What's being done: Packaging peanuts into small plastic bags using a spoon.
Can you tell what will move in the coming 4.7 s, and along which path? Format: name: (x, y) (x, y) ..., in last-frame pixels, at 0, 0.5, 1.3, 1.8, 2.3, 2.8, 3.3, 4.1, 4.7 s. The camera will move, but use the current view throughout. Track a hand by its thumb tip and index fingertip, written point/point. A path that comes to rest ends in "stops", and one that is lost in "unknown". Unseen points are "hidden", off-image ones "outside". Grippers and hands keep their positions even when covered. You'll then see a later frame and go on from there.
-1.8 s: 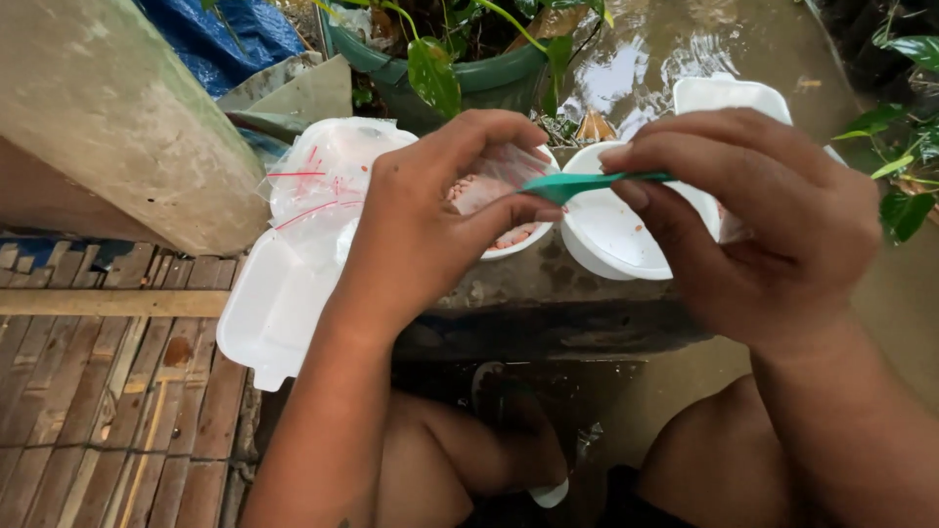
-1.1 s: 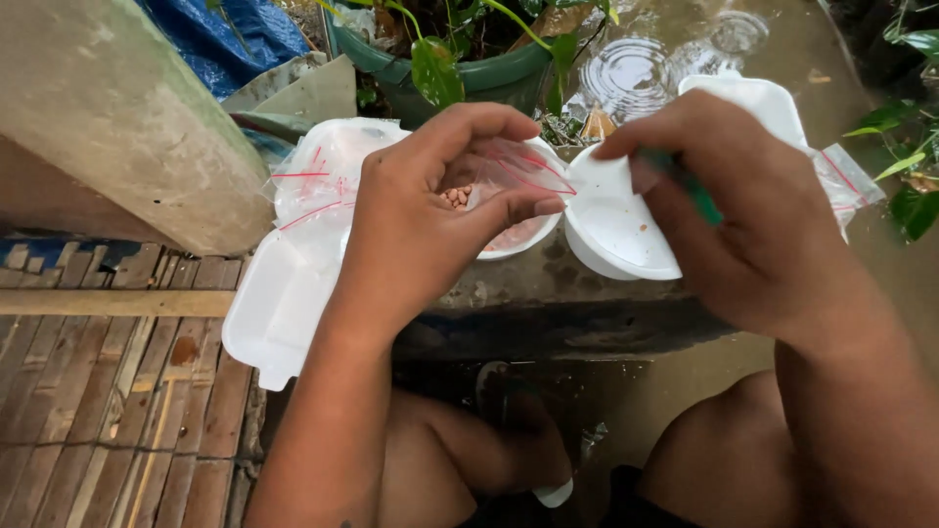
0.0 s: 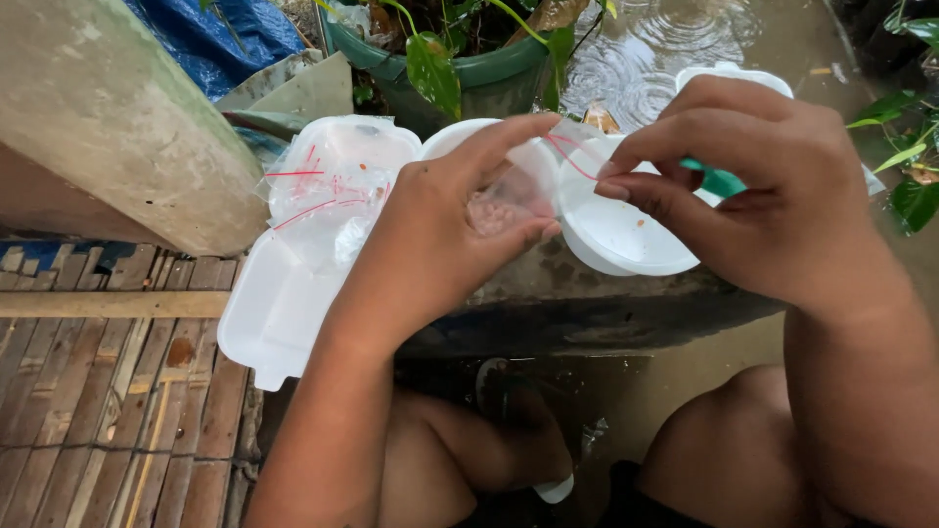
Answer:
green plastic spoon: (710, 176) (730, 170) (764, 161) (661, 164) (564, 163) (549, 135) (535, 125) (529, 169) (580, 123)
small clear zip bag with red stripe: (540, 173) (514, 276) (475, 223) (409, 178) (425, 175) (428, 168) (442, 168) (442, 166) (460, 158)
left hand: (552, 249)/(554, 121) (531, 345)/(561, 252) (483, 252)/(482, 199) (462, 198)/(437, 141) (460, 181)/(428, 139) (456, 187)/(420, 129) (478, 180)/(442, 119) (481, 186)/(442, 130) (508, 188)/(465, 116)
right hand: (612, 192)/(618, 177) (580, 268)/(613, 253) (664, 212)/(653, 158) (664, 79)/(668, 71) (531, 94)/(511, 117) (562, 105)/(566, 81) (577, 119)/(555, 104) (567, 142)/(551, 132) (622, 95)/(616, 94)

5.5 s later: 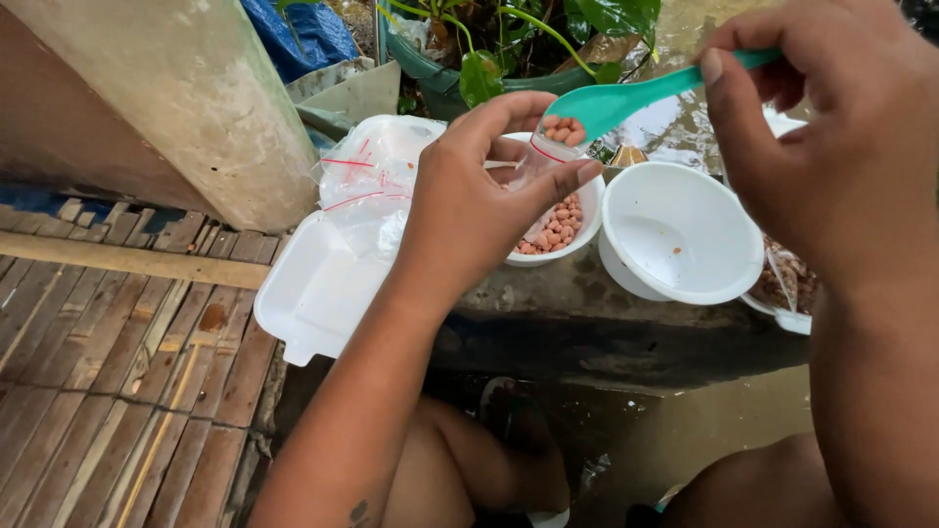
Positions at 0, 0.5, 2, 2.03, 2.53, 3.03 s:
green plastic spoon: (657, 88) (676, 42) (602, 191) (601, 193) (618, 178) (685, 79)
small clear zip bag with red stripe: (544, 164) (529, 149) (519, 162) (518, 162) (520, 163) (542, 179)
left hand: (591, 180)/(551, 108) (570, 165)/(526, 94) (553, 188)/(518, 116) (552, 187)/(517, 115) (555, 185)/(523, 113) (574, 198)/(549, 131)
right hand: (725, 59)/(732, 49) (745, 49)/(749, 35) (634, 166)/(641, 168) (636, 166)/(644, 170) (663, 145)/(675, 148) (752, 35)/(752, 49)

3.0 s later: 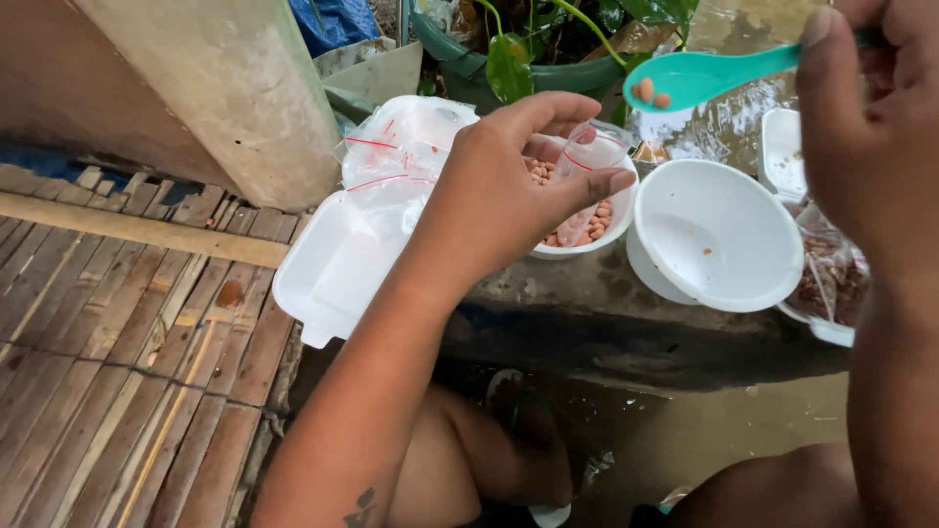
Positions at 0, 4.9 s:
green plastic spoon: (741, 69) (630, 181)
small clear zip bag with red stripe: (585, 170) (597, 133)
left hand: (620, 191)/(596, 119) (627, 167)/(612, 91)

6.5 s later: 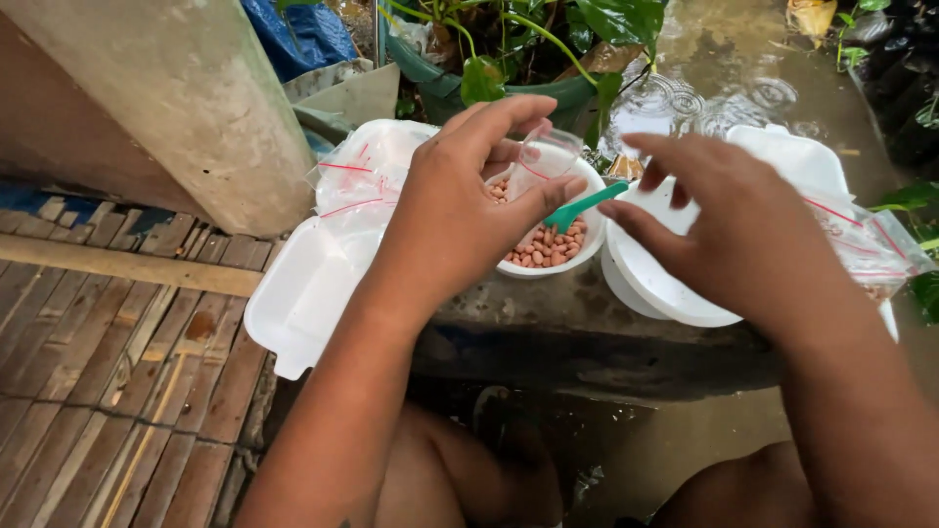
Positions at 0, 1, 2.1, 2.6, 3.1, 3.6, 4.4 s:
green plastic spoon: (585, 204) (611, 144) (616, 171) (693, 120) (689, 91) (653, 111) (587, 171)
small clear zip bag with red stripe: (540, 164) (538, 176) (540, 169) (552, 186) (556, 189) (556, 190) (510, 141)
left hand: (571, 193)/(550, 110) (556, 208)/(544, 120) (555, 202)/(546, 111) (574, 213)/(558, 130) (575, 216)/(566, 134) (580, 213)/(558, 118) (532, 177)/(498, 63)
right hand: (618, 215)/(624, 144) (647, 137)/(649, 115) (646, 138)/(650, 151) (763, 57)/(759, 61) (774, 28)/(768, 47) (705, 64)/(729, 67) (616, 195)/(605, 177)

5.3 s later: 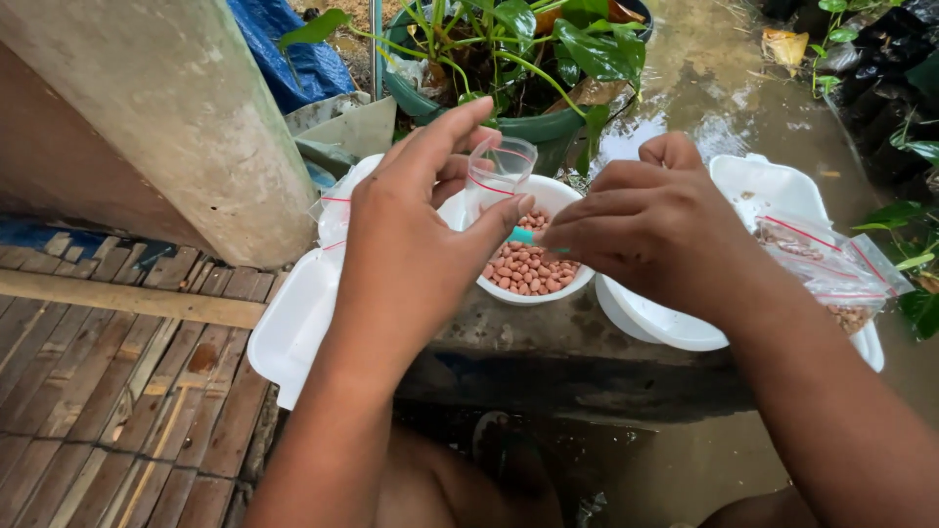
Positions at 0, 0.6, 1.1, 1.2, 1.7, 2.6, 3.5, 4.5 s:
green plastic spoon: (537, 239) (568, 216) (567, 214) (569, 212) (561, 218) (550, 223) (635, 176) (637, 191)
small clear zip bag with red stripe: (496, 182) (503, 186) (510, 190) (509, 192) (515, 194) (509, 188) (514, 193) (520, 196)
left hand: (522, 218)/(489, 108) (525, 222)/(496, 113) (531, 227)/(503, 120) (532, 228)/(506, 124) (538, 231)/(513, 125) (530, 225)/(506, 119) (532, 230)/(512, 125) (537, 233)/(518, 130)
right hand: (564, 246)/(553, 246) (589, 206)/(597, 194) (582, 224)/(582, 215) (594, 222)/(586, 215) (582, 215)/(590, 206) (582, 230)/(572, 221) (666, 152)/(677, 142) (654, 179)/(674, 175)

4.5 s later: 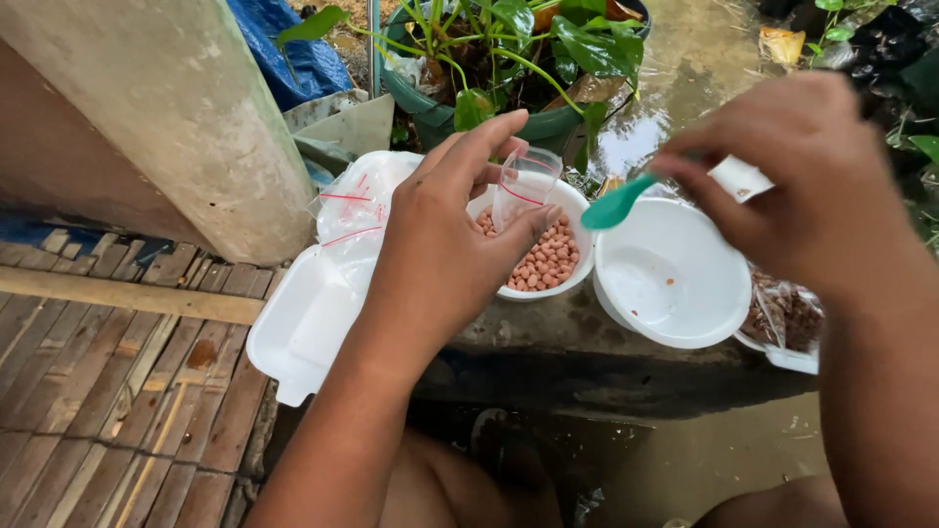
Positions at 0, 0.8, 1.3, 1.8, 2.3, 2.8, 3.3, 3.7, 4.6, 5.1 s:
green plastic spoon: (640, 185) (632, 153) (579, 192) (602, 191) (655, 150) (632, 141) (659, 139) (610, 152) (601, 178) (657, 156)
small clear zip bag with red stripe: (524, 189) (523, 192) (525, 191) (524, 190) (524, 195) (538, 210) (537, 213) (551, 218) (557, 216) hidden
left hand: (540, 227)/(522, 122) (541, 225)/(522, 124) (542, 224)/(523, 124) (544, 226)/(522, 122) (544, 229)/(521, 124) (555, 238)/(532, 130) (555, 239)/(534, 136) (564, 246)/(552, 175) (550, 235)/(553, 146) (515, 228)/(535, 140)
right hand: (657, 173)/(676, 169) (646, 132)/(665, 141) (604, 194)/(603, 182) (634, 160)/(634, 164) (719, 109)/(712, 115) (685, 101)/(706, 94) (690, 137)/(721, 127) (686, 194)/(687, 166) (663, 197)/(683, 181) (768, 150)/(771, 143)

